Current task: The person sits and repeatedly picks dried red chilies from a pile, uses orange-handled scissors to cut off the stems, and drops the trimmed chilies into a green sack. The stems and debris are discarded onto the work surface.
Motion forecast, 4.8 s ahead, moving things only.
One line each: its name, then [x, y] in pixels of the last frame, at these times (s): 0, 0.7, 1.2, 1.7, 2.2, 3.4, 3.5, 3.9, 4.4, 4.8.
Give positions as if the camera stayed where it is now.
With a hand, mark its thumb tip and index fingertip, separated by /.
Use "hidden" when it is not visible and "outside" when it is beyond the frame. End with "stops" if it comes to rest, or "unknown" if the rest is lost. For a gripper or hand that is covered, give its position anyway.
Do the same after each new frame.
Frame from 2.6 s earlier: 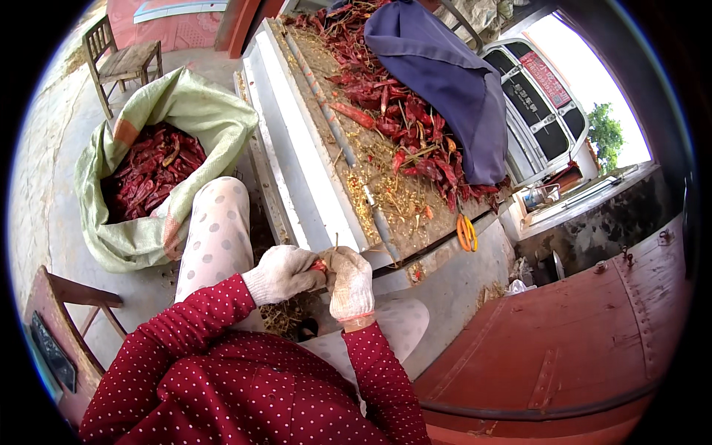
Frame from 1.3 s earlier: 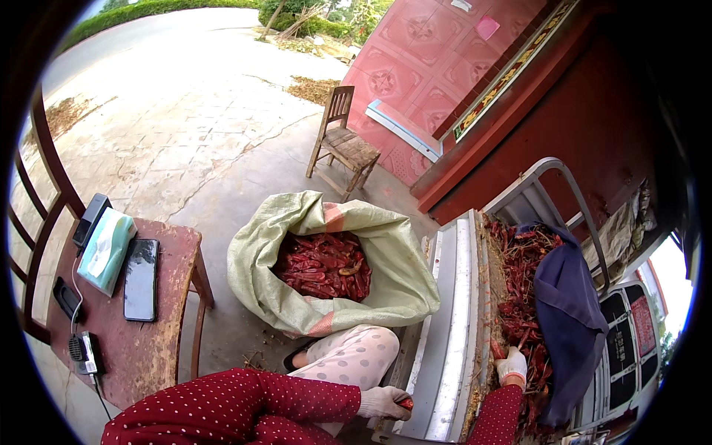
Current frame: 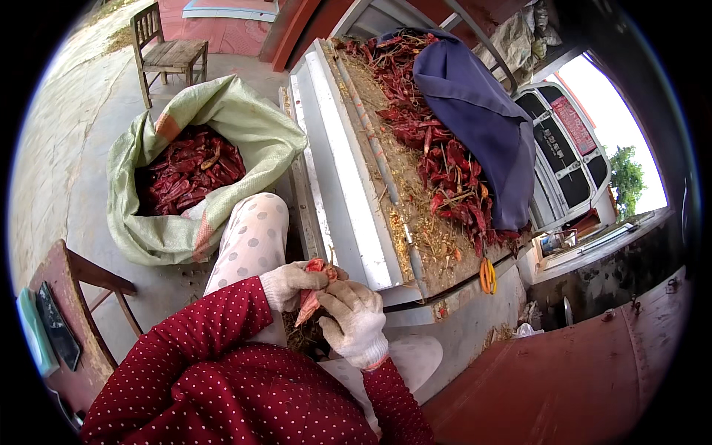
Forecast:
small bunch of dried red chilies: [319, 267] [327, 286] [332, 289] [332, 300] [321, 281] [310, 261] [312, 261] [311, 259] [309, 258] [314, 263]
long dried red chili: [310, 303] [343, 295] [347, 298] [351, 301] [340, 284] [314, 291] [316, 292] [318, 289] [318, 289] hidden
short dried red chili: [437, 199] [437, 199] [437, 199] [437, 199] [437, 199] [396, 251] [368, 268] [334, 275] [333, 275] [327, 292]
left hand: [325, 277]/[336, 276] [336, 309]/[341, 296] [335, 309]/[340, 299] [333, 312]/[337, 296] [335, 293]/[335, 289] [325, 268]/[328, 269] [327, 267]/[333, 268] [324, 272]/[327, 261] [324, 270]/[325, 257] [323, 277]/[329, 266]
right hand: [322, 316]/[323, 294] [344, 293]/[346, 283] [349, 297]/[351, 289] [361, 291]/[356, 291] [378, 297]/[377, 287] [400, 276]/[404, 270] [371, 292]/[376, 287] [345, 298]/[352, 295] [356, 290]/[353, 288] [353, 283]/[354, 270]

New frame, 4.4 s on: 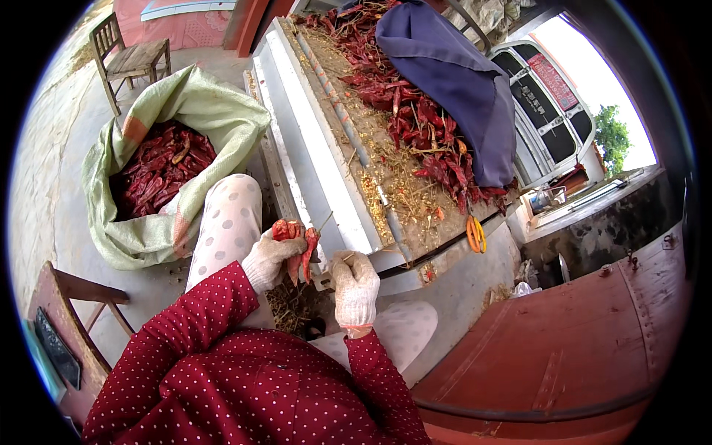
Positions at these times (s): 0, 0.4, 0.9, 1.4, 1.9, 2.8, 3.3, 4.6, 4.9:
orange-handled scissors: [475, 230] [475, 230] [475, 230] [475, 230] [475, 230] [475, 230] [468, 227] [374, 291] [328, 296]
small bunch of dried red chilies: [285, 235] [291, 239] [299, 251] [299, 261] [304, 271] [299, 253] [304, 255] [251, 191] [173, 140]
short dried red chili: [309, 248] [304, 266] [305, 279] [313, 260] [318, 269] [322, 259] [325, 263] hidden hidden
left hand: [301, 244]/[301, 231] [301, 252]/[307, 240] [309, 270]/[319, 260] [315, 280]/[317, 271] [315, 284]/[321, 273] [311, 261]/[313, 263] [310, 271]/[314, 268] [266, 193]/[272, 197] [181, 138]/[184, 135]
right hand: [336, 262]/[332, 260] [331, 254]/[330, 240] [321, 260]/[324, 252] [326, 257]/[320, 260] [341, 254]/[335, 257] [340, 261]/[340, 251] [472, 236]/[476, 232] [345, 304]/[359, 294] [320, 304]/[319, 299]

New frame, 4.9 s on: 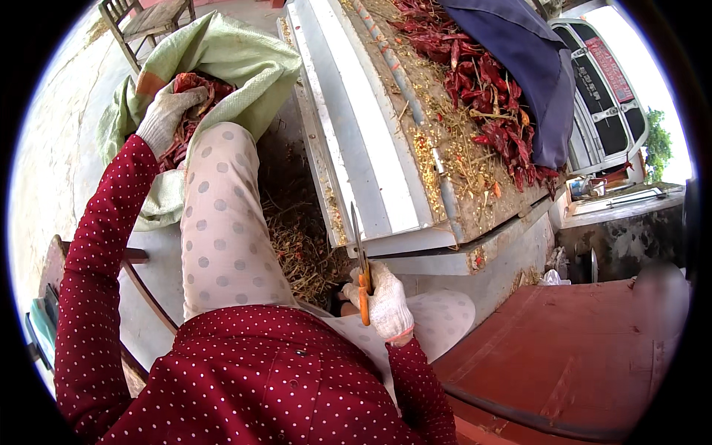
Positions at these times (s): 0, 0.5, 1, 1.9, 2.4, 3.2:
orange-handled scissors: [363, 273] [305, 271] [288, 277] [302, 293] hidden hidden
left hand: [200, 86]/[205, 83] [194, 113]/[193, 86] [292, 142]/[292, 145] [259, 133]/[263, 138] [182, 109]/[207, 111] [232, 316]/[234, 317]
right hand: [351, 278]/[352, 271] [312, 281]/[323, 280] [292, 287]/[308, 281] [306, 299]/[319, 303] [305, 279]/[319, 284] [359, 310]/[366, 312]

